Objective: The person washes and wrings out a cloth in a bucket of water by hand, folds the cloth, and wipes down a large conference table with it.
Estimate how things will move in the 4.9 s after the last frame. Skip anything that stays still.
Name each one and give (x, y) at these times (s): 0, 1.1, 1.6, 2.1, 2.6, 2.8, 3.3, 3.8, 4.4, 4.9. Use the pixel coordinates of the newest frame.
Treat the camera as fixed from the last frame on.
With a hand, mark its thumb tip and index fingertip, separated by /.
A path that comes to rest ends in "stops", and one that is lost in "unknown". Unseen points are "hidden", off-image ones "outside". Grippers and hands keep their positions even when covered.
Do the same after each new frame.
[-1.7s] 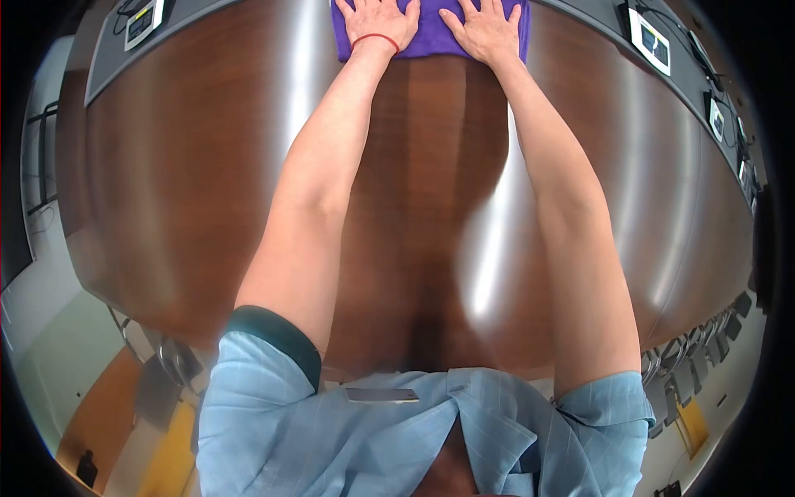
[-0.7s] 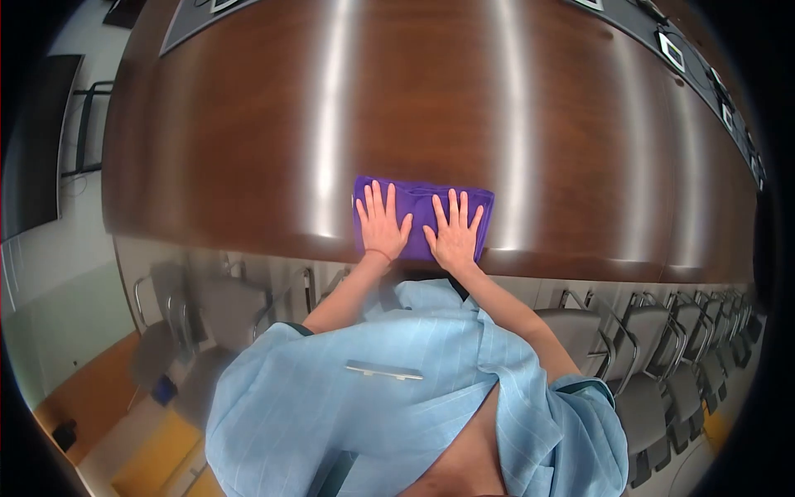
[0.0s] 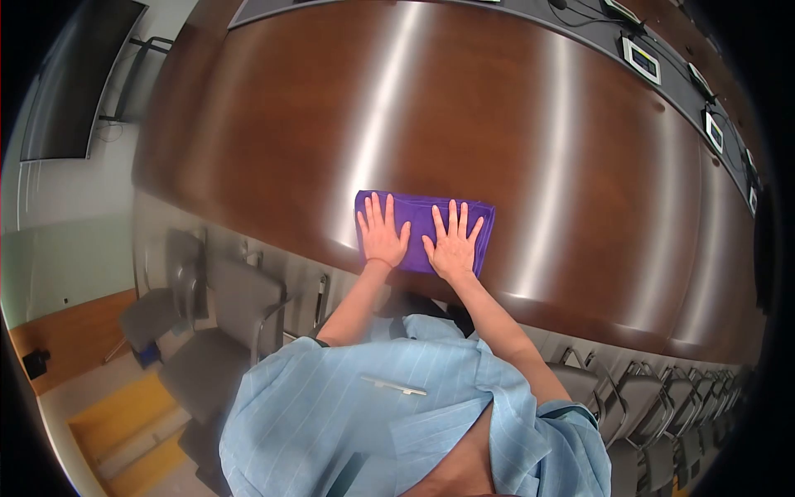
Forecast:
purple cloth: (422, 234) (420, 271) (402, 402) outside (389, 453) (389, 448) (384, 437) (364, 379) (369, 249) (368, 230)
left hand: (407, 224)/(388, 196) (408, 262)/(380, 238) (394, 398)/(373, 388) outside (382, 450)/(367, 440) (381, 443)/(366, 434) (375, 432)/(360, 422) (358, 375)/(339, 358) (360, 242)/(337, 217) (359, 223)/(336, 197)

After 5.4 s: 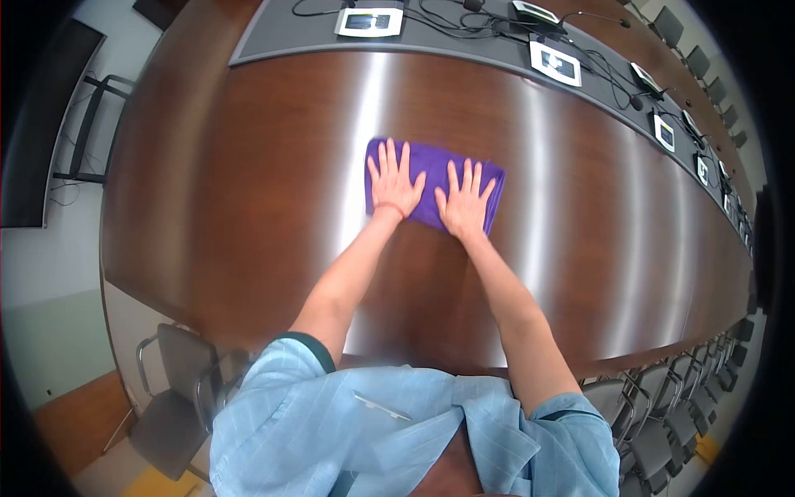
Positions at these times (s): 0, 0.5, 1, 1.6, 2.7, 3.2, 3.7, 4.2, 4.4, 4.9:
purple cloth: (431, 185) (400, 324) (392, 353) (370, 300) (366, 75) (364, 105) (339, 267) (325, 342) stops
left hand: (422, 175)/(404, 143) (387, 321)/(367, 293) (380, 352)/(359, 330) (360, 292)/(337, 265) (358, 62)/(335, 47) (357, 97)/(339, 75) (332, 260)/(314, 230) (315, 337)/(295, 311) (313, 340)/(292, 316) (308, 330)/(284, 308)

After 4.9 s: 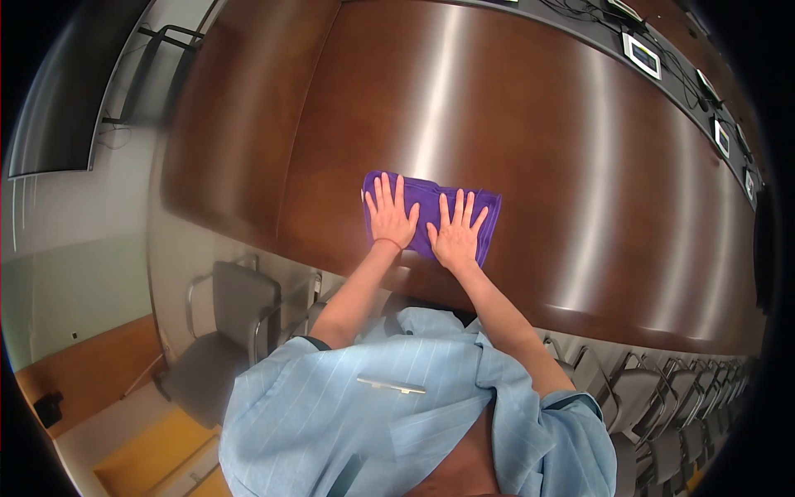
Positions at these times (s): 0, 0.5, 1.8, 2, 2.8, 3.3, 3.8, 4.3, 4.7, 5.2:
purple cloth: (429, 217) (429, 220) outside (396, 470) (367, 430) (350, 395) (345, 278) (351, 213) (354, 259) (354, 393)
left hand: (417, 205)/(398, 176) (419, 208)/(396, 181) outside (388, 467)/(372, 460) (357, 424)/(340, 416) (341, 389)/(325, 374) (338, 268)/(321, 246) (338, 187)/(314, 169) (347, 251)/(328, 228) (349, 388)/(337, 372)

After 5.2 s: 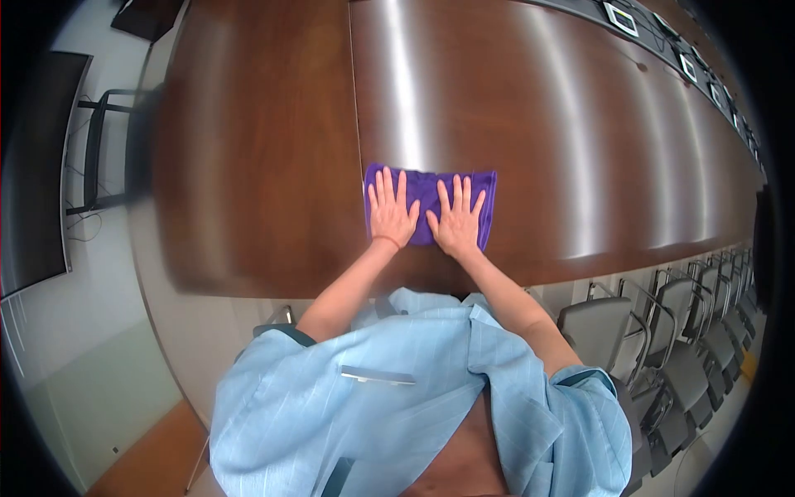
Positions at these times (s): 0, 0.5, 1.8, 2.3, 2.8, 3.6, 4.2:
purple cloth: (427, 206) (425, 244) (418, 263) (423, 230) (425, 224) (417, 187) (428, 196)
left hand: (417, 203)/(400, 172) (401, 286)/(399, 248) (375, 278)/(380, 277) (374, 180)/(373, 166) (424, 226)/(420, 197) (379, 198)/(368, 182) (439, 224)/(442, 209)
right hand: (429, 213)/(442, 183) (447, 289)/(440, 256) (443, 279)/(437, 268) (486, 235)/(488, 222) (426, 260)/(435, 228) (435, 224)/(436, 192) (446, 209)/(436, 214)

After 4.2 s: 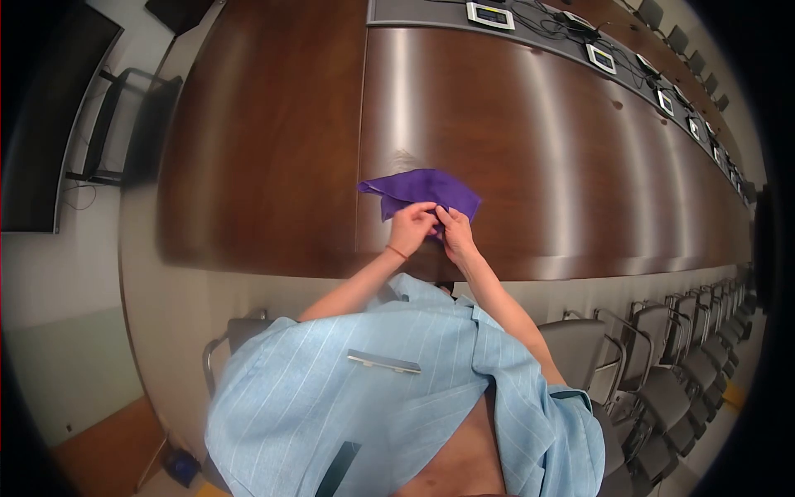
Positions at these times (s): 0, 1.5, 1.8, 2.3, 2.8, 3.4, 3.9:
purple cloth: (422, 193) (480, 207) (492, 191) (483, 206) (490, 208) (521, 163) (499, 140)
left hand: (431, 216)/(433, 205) (459, 152)/(456, 148) (464, 90)/(461, 87) (456, 217)/(448, 209) (461, 204)/(455, 211) (440, 81)/(444, 92) (440, 54)/(430, 40)
right hand: (437, 205)/(428, 209) (518, 233)/(515, 225) (534, 227)/(529, 215) (531, 230)/(525, 212) (542, 220)/(533, 203) (610, 158)/(599, 149) (575, 98)/(577, 88)

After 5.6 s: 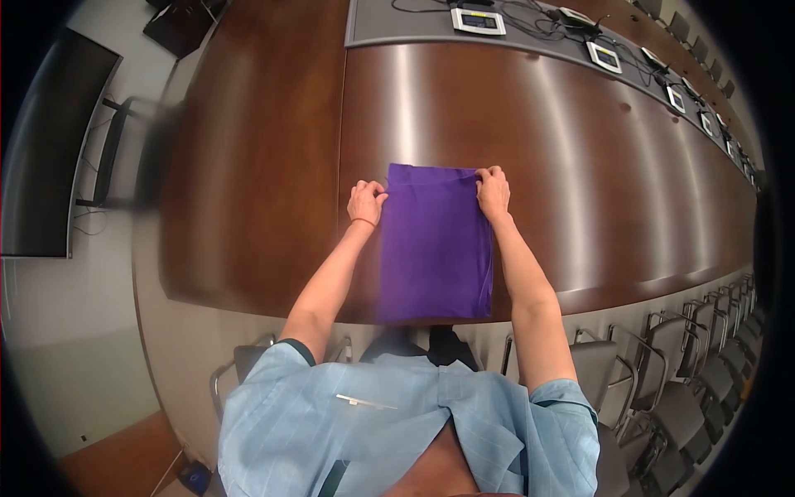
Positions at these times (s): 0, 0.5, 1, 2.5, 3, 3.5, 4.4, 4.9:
purple cloth: (436, 244) (436, 233) (437, 235) (436, 221) (412, 251) (412, 139) (411, 172) (414, 148)
left hand: (385, 196)/(379, 191) (381, 166)/(376, 160) (393, 302)/(393, 292) (438, 223)/(424, 195) (408, 255)/(402, 228) (410, 135)/(406, 115) (409, 174)/(407, 151) (414, 143)/(408, 120)
right hand: (477, 181)/(478, 173) (488, 173)/(490, 165) (474, 311)/(474, 292) (443, 225)/(444, 198) (412, 257)/(418, 229) (415, 137)/(419, 117) (414, 175)/(417, 151) (419, 146)/(426, 125)

